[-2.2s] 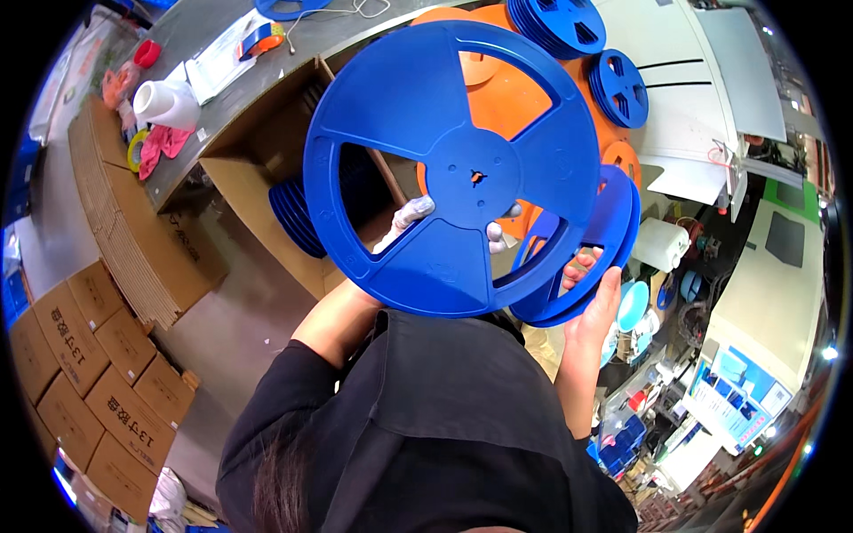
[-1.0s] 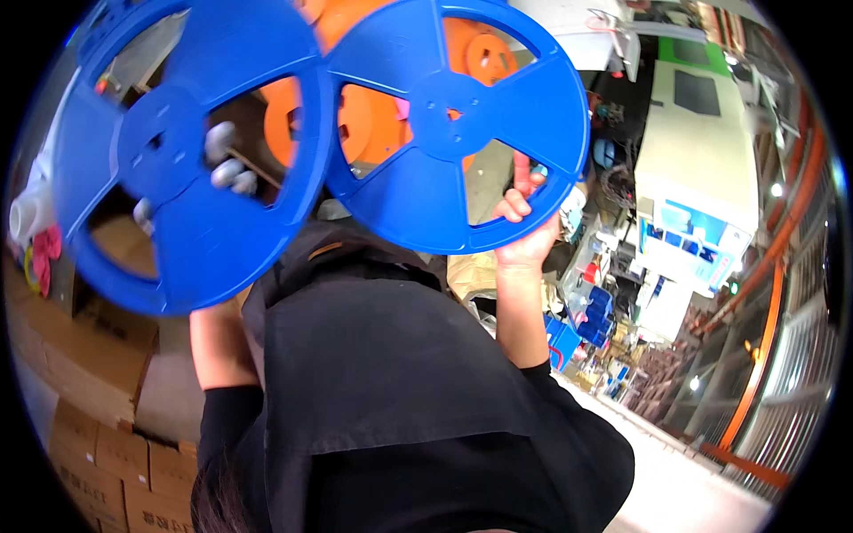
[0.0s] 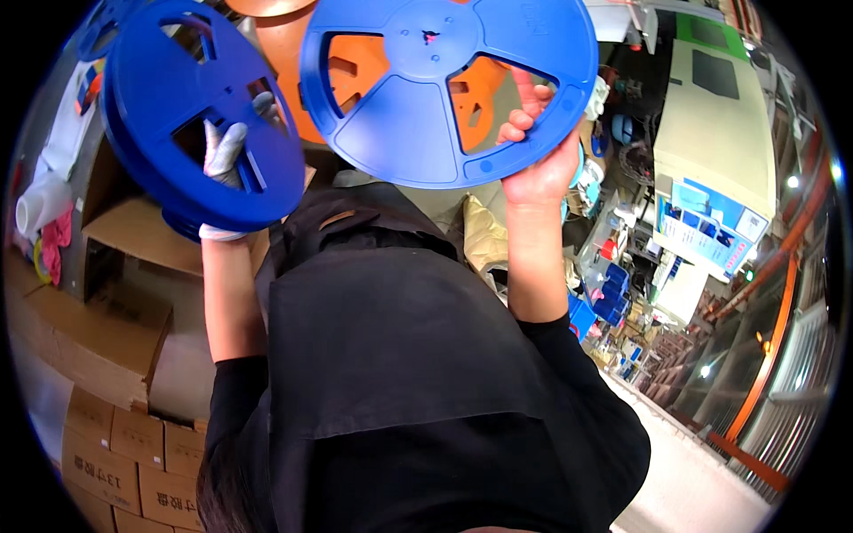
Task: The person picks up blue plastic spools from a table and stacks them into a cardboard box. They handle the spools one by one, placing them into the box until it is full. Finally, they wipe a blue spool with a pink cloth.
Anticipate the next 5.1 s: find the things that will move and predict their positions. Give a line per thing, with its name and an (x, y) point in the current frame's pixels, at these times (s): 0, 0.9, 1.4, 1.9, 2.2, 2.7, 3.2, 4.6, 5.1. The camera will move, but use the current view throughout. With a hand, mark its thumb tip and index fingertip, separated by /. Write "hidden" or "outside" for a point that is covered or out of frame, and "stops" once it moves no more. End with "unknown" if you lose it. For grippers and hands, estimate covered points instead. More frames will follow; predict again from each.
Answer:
blue plastic spool: (203, 113) (313, 105) (359, 115) (389, 136) (386, 138) (390, 153) (282, 124) (177, 155) hidden
blue plastic spool: (443, 56) (318, 102) (362, 114) (393, 139) (391, 140) (394, 155) (283, 120) (183, 149) hidden
left hand: (245, 125)/(245, 92) (301, 159)/(342, 121) (328, 162)/(376, 131) (368, 177)/(419, 156) (373, 183)/(427, 166) (376, 191)/(432, 176) (253, 144)/(318, 113) (170, 156)/(183, 145) (238, 230)/(245, 231)
right hand: (586, 111)/(541, 90) (497, 120)/(501, 87) (327, 118)/(294, 57) (320, 38)/outside (336, 29)/(315, 22) (343, 35)/(328, 26) (452, 5)/outside (400, 216)/(399, 217) (379, 190)/(377, 190)

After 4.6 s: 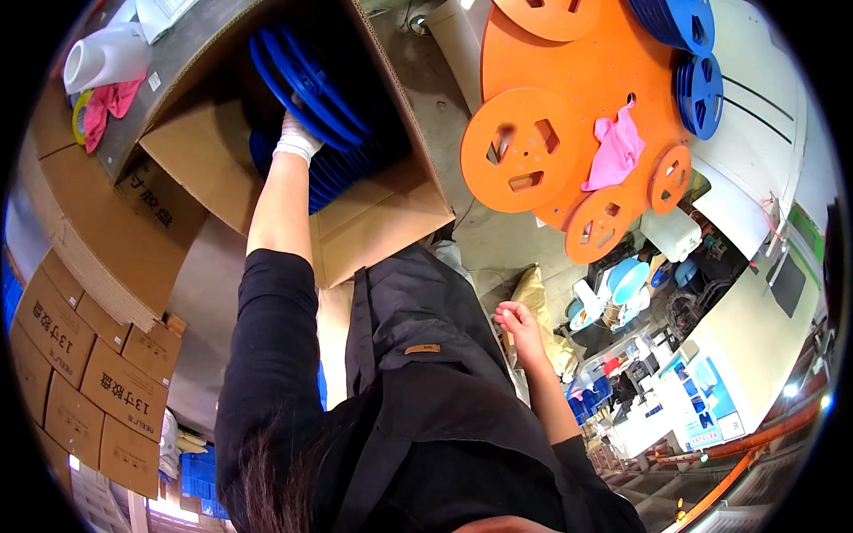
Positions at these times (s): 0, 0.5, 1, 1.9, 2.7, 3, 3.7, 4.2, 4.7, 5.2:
tall stack of blue spools: (673, 19) (673, 19) (673, 19) (637, 9) (589, 199) (612, 224) (672, 261) (633, 269) (641, 265) (666, 255)
small bunch of blue spools: hidden hidden hidden hidden hidden hidden hidden (548, 328) (585, 324) (388, 394)
left hand: (301, 85)/(322, 80) (332, 206)/(335, 205) (310, 243)/(317, 237) (349, 258)/(352, 275) (322, 205)/(325, 188) (309, 194)/(297, 152) (620, 323)/(606, 237) (497, 372)/(590, 307) (525, 356)/(635, 304) (363, 461)/(433, 308)
right hand: (504, 310)/(500, 306) (505, 282)/(501, 276) (641, 30)/(645, 30) (589, 17)/(591, 11) (707, 343)/(691, 334) (695, 395)/(682, 385) (696, 399)/(683, 376) (689, 367)/(676, 350) (698, 392)/(683, 375) (696, 432)/(686, 420)

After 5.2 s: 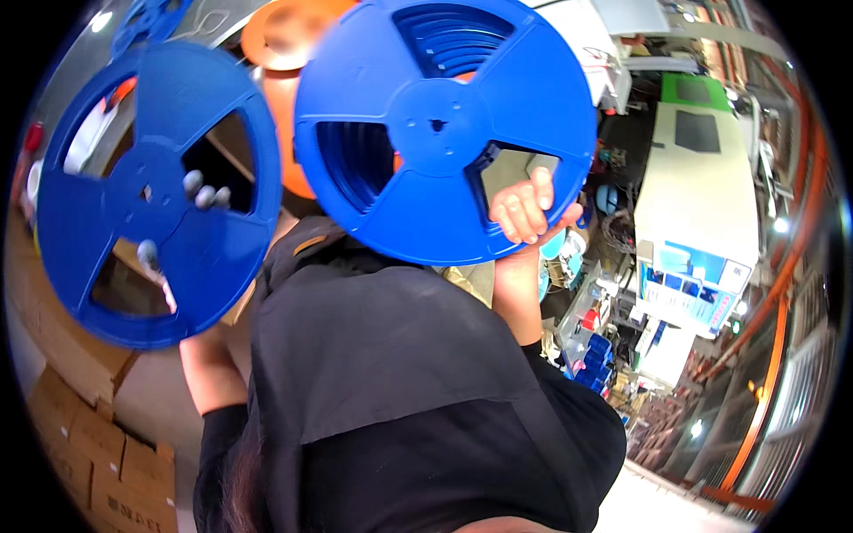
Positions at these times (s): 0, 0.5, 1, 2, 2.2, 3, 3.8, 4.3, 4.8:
tall stack of blue spools: (443, 127) (440, 119) (398, 138) (425, 181) (424, 186) (442, 126) (398, 137) (424, 177) (393, 173)
small bunch of blue spools: (157, 195) (178, 199) (332, 159) (209, 184) (218, 179) (165, 239) (215, 192) (176, 207) (153, 209)
left hand: (147, 241)/(179, 164) (206, 200)/(230, 169) (347, 177)/(340, 140) (208, 177)/(281, 138) (216, 179)/(279, 145) (160, 239)/(199, 186) (271, 197)/(292, 157) (197, 210)/(263, 160) (169, 212)/(217, 168)
right hand: (586, 212)/(550, 207) (590, 201)/(556, 198) (377, 206)/(366, 182) (505, 178)/(473, 168) (526, 185)/(485, 180) (594, 199)/(557, 184) (397, 203)/(389, 179) (483, 157)/(455, 157) (467, 151)/(436, 153)

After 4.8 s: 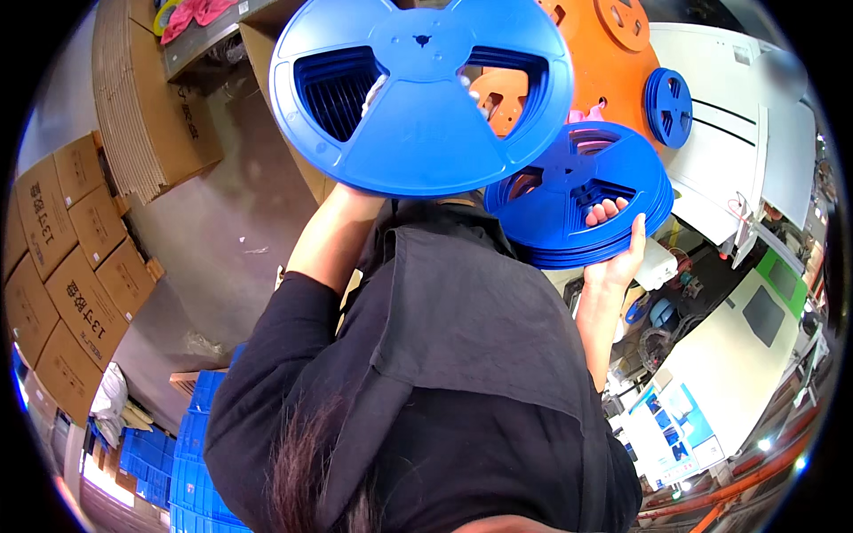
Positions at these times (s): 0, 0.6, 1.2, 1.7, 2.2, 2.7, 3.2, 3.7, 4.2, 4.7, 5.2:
tall stack of blue spools: (578, 191) (548, 213) (538, 216) (535, 218) (538, 217) (561, 200) (609, 191) (625, 198) (622, 220) (621, 242) (604, 249)
small bunch of blue spools: (421, 64) (334, 57) (356, 43) (356, 41) (368, 28) (368, 28) hidden hidden hidden hidden hidden
small bunch of blue spools: hidden hidden hidden hidden hidden hidden hidden hidden hidden (497, 160) (512, 179)
left hand: (381, 74)/(457, 74) (333, 63)/(343, 65) (347, 42)/(358, 45) (348, 42)/(357, 45) (330, 182)/(331, 176) (352, 145)/(352, 145) (395, 108)/(398, 97) (452, 95)/(455, 63) (564, 193)/(566, 138) (533, 217)/(547, 163) (479, 212)/(558, 208)
right hand: (644, 220)/(620, 202) (611, 242)/(589, 231) (593, 254)/(573, 243) (587, 256)/(568, 246) (590, 254)/(569, 244) (630, 262)/(599, 246) (675, 312)/(661, 291) (676, 320)/(663, 300) (671, 331)/(654, 303) (638, 305)/(613, 258) (633, 282)/(627, 253)

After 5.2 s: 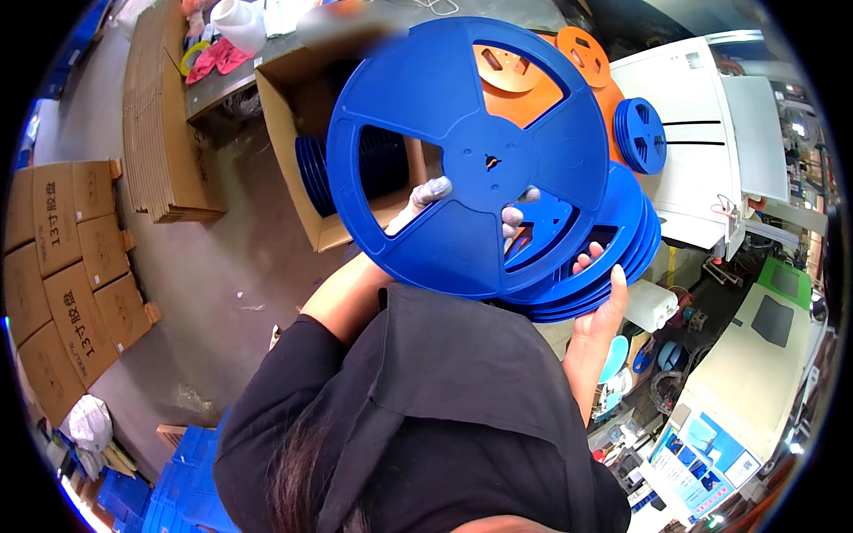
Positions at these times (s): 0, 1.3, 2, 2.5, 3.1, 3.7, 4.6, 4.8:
tall stack of blue spools: (584, 243) (600, 202) (627, 213) (599, 249) (585, 183) (571, 186) (522, 165) (511, 166)
small bunch of blue spools: (472, 157) (394, 108) (479, 136) (470, 119) (467, 145) (387, 131) (463, 134) (439, 139)
left hand: (443, 180)/(522, 187) (396, 121)/(433, 111) (482, 157)/(516, 165) (447, 122)/(503, 130) (463, 123)/(509, 133) (387, 112)/(432, 134) (487, 156)/(516, 145) (483, 172)/(491, 137)
right hand: (619, 266)/(608, 245) (665, 312)/(661, 273) (615, 252)/(612, 221) (634, 266)/(622, 244) (524, 244)/(550, 210) (604, 252)/(596, 236) (516, 273)/(522, 243) (517, 272)/(521, 244)

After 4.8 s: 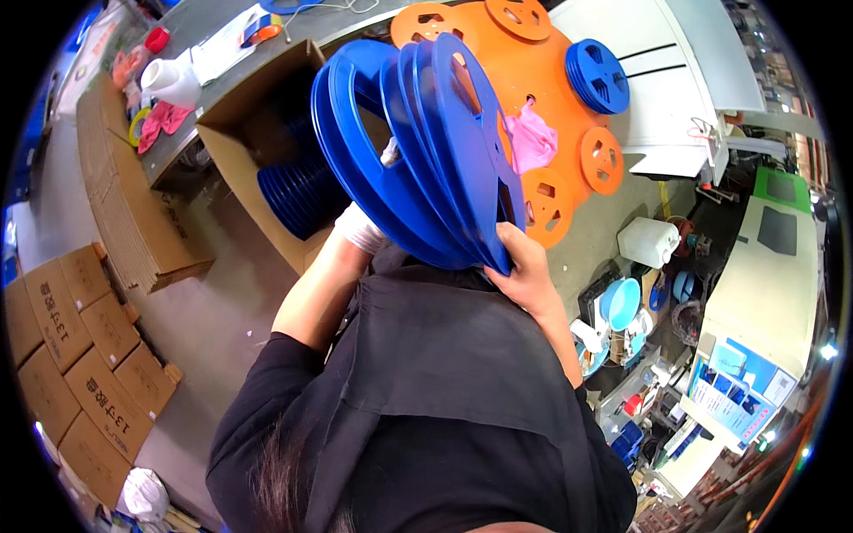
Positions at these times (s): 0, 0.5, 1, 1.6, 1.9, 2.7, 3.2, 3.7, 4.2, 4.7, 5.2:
tall stack of blue spools: (456, 153) (508, 165) (494, 190) (493, 190) (491, 191) (498, 197) (492, 202) (487, 207) stops
small bunch of blue spools: (373, 149) (347, 162) (303, 169) (275, 181) (288, 168) (350, 167) (279, 195) (282, 151) (290, 151) (284, 148) (295, 127)
left hand: (425, 170)/(428, 130) (324, 183)/(373, 159) (272, 182)/(316, 161) (264, 173)/(284, 168) (269, 173)/(305, 162) (311, 177)/(359, 173) (282, 186)/(290, 183) (282, 141)/(286, 142) (289, 141)/(297, 147) (287, 139)/(292, 138) (291, 202)/(295, 201)
right hand: (491, 259)/(486, 230) (560, 207)/(548, 185) (552, 176)/(533, 171) (547, 185)/(532, 182) (548, 190)/(532, 186) (549, 194)/(533, 190) unknown

